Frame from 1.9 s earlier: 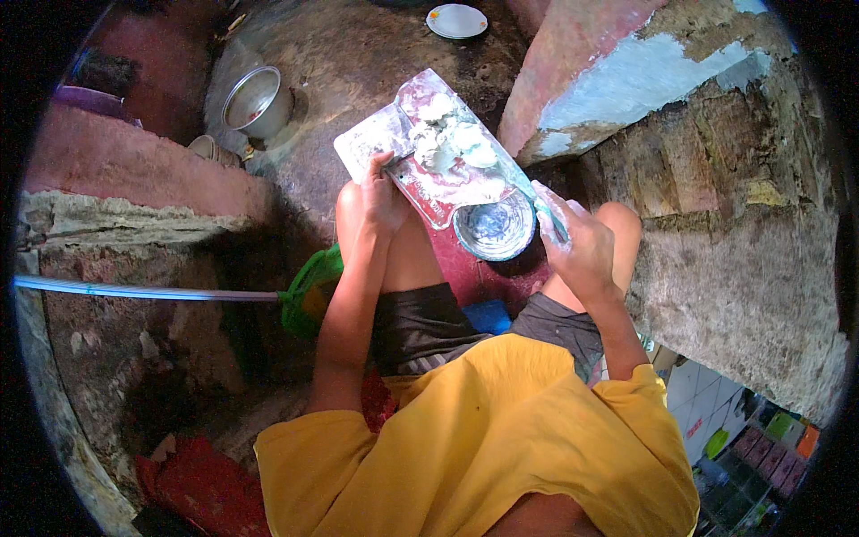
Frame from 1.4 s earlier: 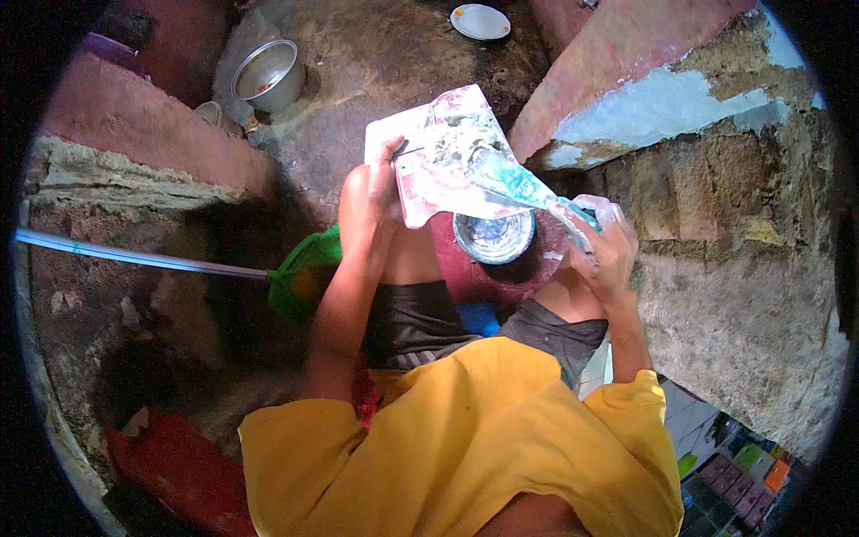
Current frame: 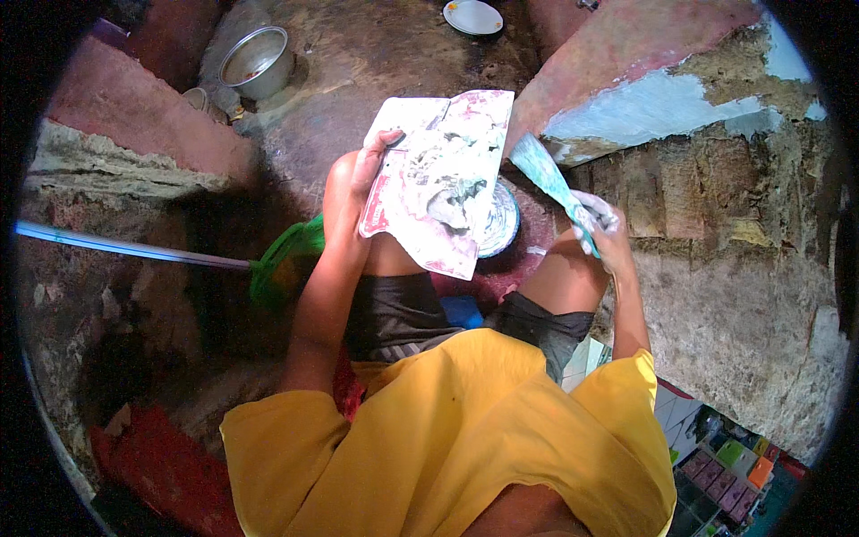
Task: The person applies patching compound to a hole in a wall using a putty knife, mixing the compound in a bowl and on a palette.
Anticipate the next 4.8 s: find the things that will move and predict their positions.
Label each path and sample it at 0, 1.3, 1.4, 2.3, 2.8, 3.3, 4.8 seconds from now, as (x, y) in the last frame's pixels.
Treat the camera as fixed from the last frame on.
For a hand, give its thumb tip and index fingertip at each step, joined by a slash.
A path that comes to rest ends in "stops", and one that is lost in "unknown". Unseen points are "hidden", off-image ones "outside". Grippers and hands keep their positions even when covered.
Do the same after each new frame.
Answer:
putty-covered palette with flat scraper: (438, 177) (442, 235) (438, 236) (441, 220) (456, 181) (449, 155) (425, 154)
teal-handled putty knife: (556, 188) (601, 220) (590, 220) (557, 223) (560, 203) (666, 169) (661, 85)
left hand: (388, 135)/(400, 156) (447, 160)/(459, 170) (444, 159)/(456, 168) (438, 156)/(447, 165) (423, 138)/(417, 161) (390, 135)/(402, 158) (403, 137)/(406, 156)
right hand: (577, 215)/(570, 196) (637, 224)/(638, 204) (628, 224)/(627, 207) (600, 234)/(586, 206) (592, 238)/(587, 214) (650, 221)/(657, 184) (613, 80)/(665, 86)

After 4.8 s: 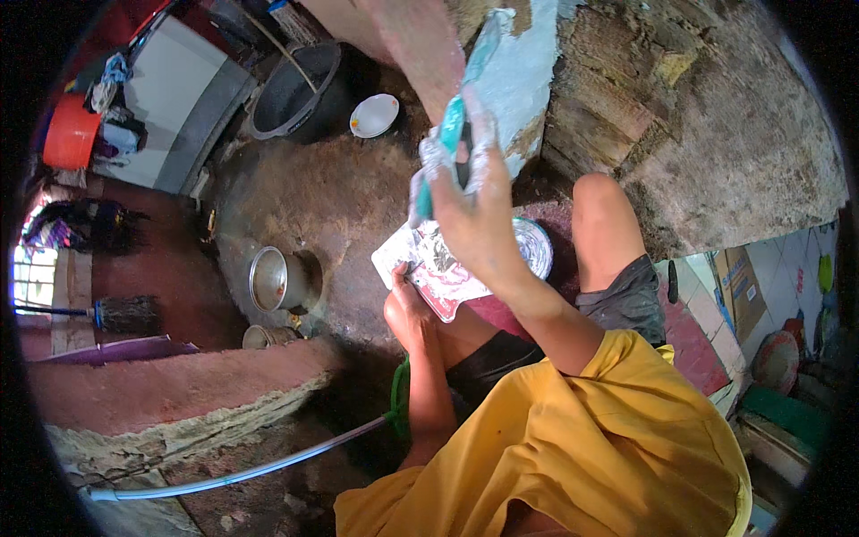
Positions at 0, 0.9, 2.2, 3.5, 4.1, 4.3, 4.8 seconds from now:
putty-covered palette with flat scraper: (427, 266) (423, 264) (434, 259) (442, 262) (425, 289) (413, 290) (380, 302)
teal-handled putty knife: (460, 105) (490, 92) (449, 56) (573, 155) (482, 233) (475, 247) (555, 172)
left hand: (402, 270)/(418, 277) (410, 264)/(417, 269) (405, 262)/(428, 273) (397, 273)/(415, 287) (372, 298)/(380, 286) (370, 301)/(379, 279) (344, 314)/(351, 287)
right hand: (431, 155)/(466, 96) (472, 155)/(500, 99) (415, 55)/(427, 46) (611, 190)/(581, 162) (533, 244)/(504, 230) (524, 245)/(501, 237) (600, 186)/(583, 166)

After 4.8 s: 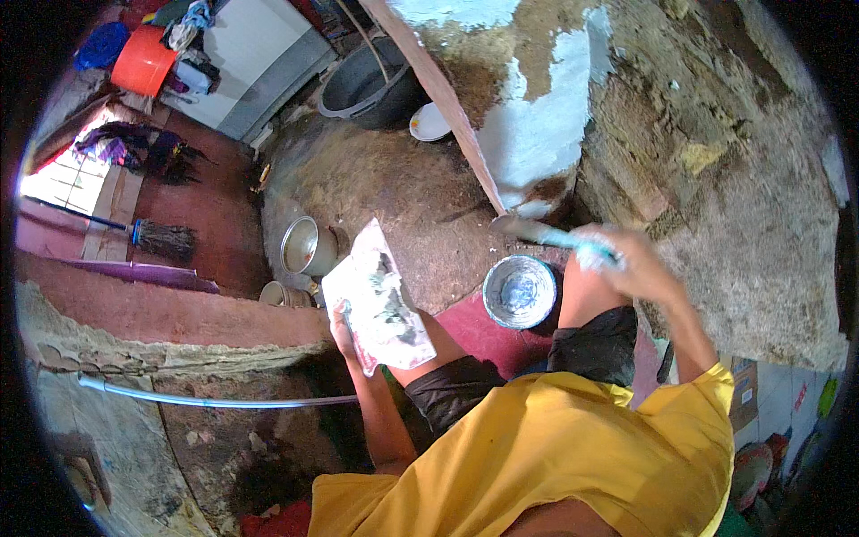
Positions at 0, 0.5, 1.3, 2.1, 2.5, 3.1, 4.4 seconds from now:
putty-covered palette with flat scraper: (376, 301) (419, 296) (421, 301) stops
teal-handled putty knife: (550, 236) (607, 169) (582, 150) (573, 152) (572, 149) (573, 109) (549, 108)
left hand: (342, 301)/(356, 281) (382, 296)/(395, 283) (381, 302)/(393, 290) (379, 302)/(392, 291) (382, 302)/(392, 290) (380, 303)/(389, 293) (375, 307)/(382, 298)
right hand: (590, 261)/(579, 237) (629, 214)/(617, 149) (599, 180)/(593, 120) (590, 190)/(586, 133) (588, 185)/(584, 131) (600, 169)/(581, 126) (570, 160)/(558, 125)

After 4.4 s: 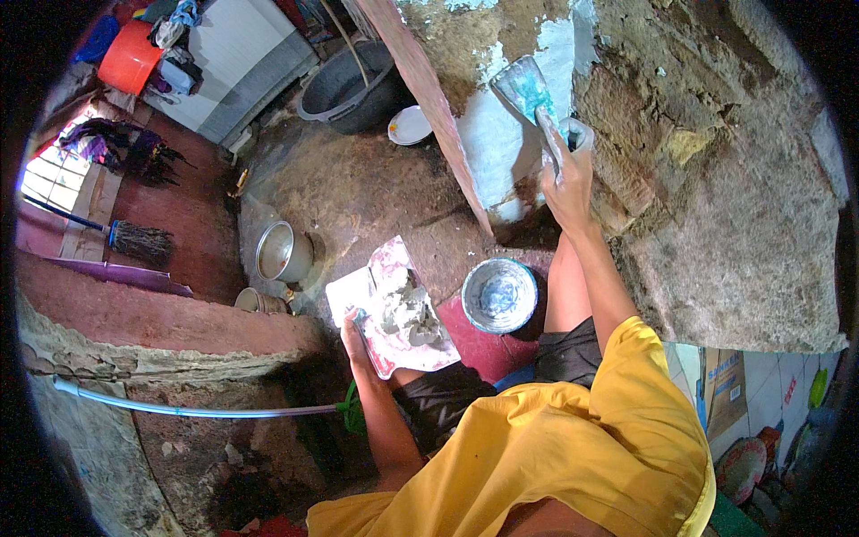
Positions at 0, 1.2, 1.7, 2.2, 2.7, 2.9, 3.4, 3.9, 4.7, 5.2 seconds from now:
teal-handled putty knife: (534, 102) (534, 101) (527, 97) (534, 112) (538, 109) (536, 105) (549, 98) (557, 111) (522, 127) (540, 130)
right hand: (555, 155)/(543, 117) (554, 157)/(545, 120) (543, 149)/(534, 115) (549, 163)/(541, 128) (546, 161)/(544, 127) (551, 158)/(547, 125) (568, 149)/(565, 120) (560, 153)/(560, 117) (514, 167)/(525, 135) (535, 181)/(543, 143)

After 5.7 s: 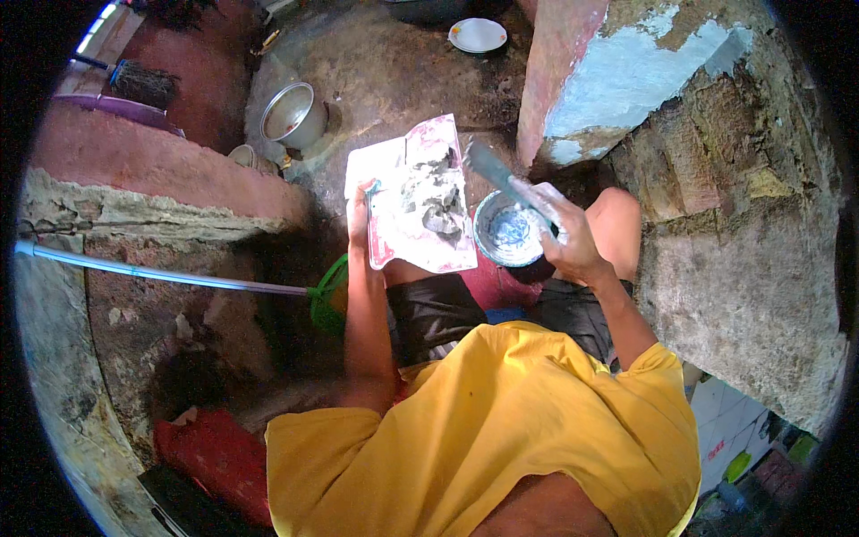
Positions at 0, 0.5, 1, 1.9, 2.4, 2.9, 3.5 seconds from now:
putty-covered palette with flat scraper: (417, 195) (421, 188) (391, 174) (425, 194) (433, 188) (433, 192) (424, 183)
teal-handled putty knife: (510, 185) (512, 201) (534, 199) (531, 212) (537, 202) (542, 226) (534, 233)
left hand: (368, 179)/(388, 172) (373, 176)/(398, 160) (329, 177)/(354, 157) (376, 200)/(386, 187) (385, 187)/(389, 179) (387, 181)/(396, 178) (379, 190)/(389, 192)
right hand: (541, 221)/(519, 188) (543, 230)/(518, 202) (561, 213)/(544, 192) (553, 224)/(540, 195) (578, 230)/(555, 203) (575, 242)/(543, 226) (566, 247)/(548, 223)

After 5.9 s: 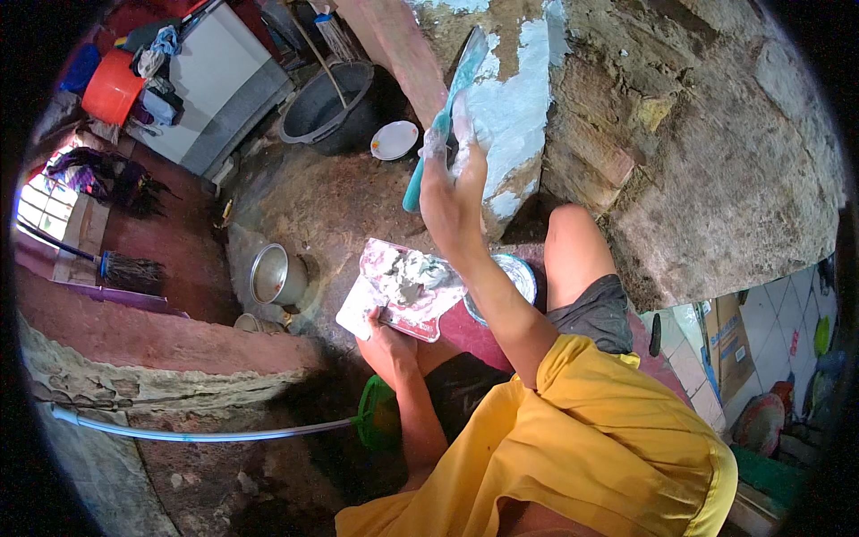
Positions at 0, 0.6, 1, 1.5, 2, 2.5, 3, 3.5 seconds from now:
putty-covered palette with flat scraper: (403, 286) (407, 291) (399, 293) (400, 305) (388, 303) (397, 296) (374, 291) (394, 294)
teal-handled putty knife: (448, 110) (532, 173) (488, 244) (482, 281) (508, 266) (466, 281) (528, 267) (513, 281)
left hand: (378, 314)/(372, 308) (370, 314)/(372, 308) (349, 311)/(368, 289) (349, 313)/(362, 293) (342, 314)/(356, 290) (350, 308)/(361, 291) (336, 326)/(343, 303) (357, 327)/(366, 305)
right hand: (432, 135)/(451, 103) (553, 196)/(529, 169) (532, 256)/(499, 238) (510, 282)/(475, 282) (538, 268)/(508, 263) (501, 288)/(472, 277) (546, 272)/(528, 247) (544, 287)/(526, 272)

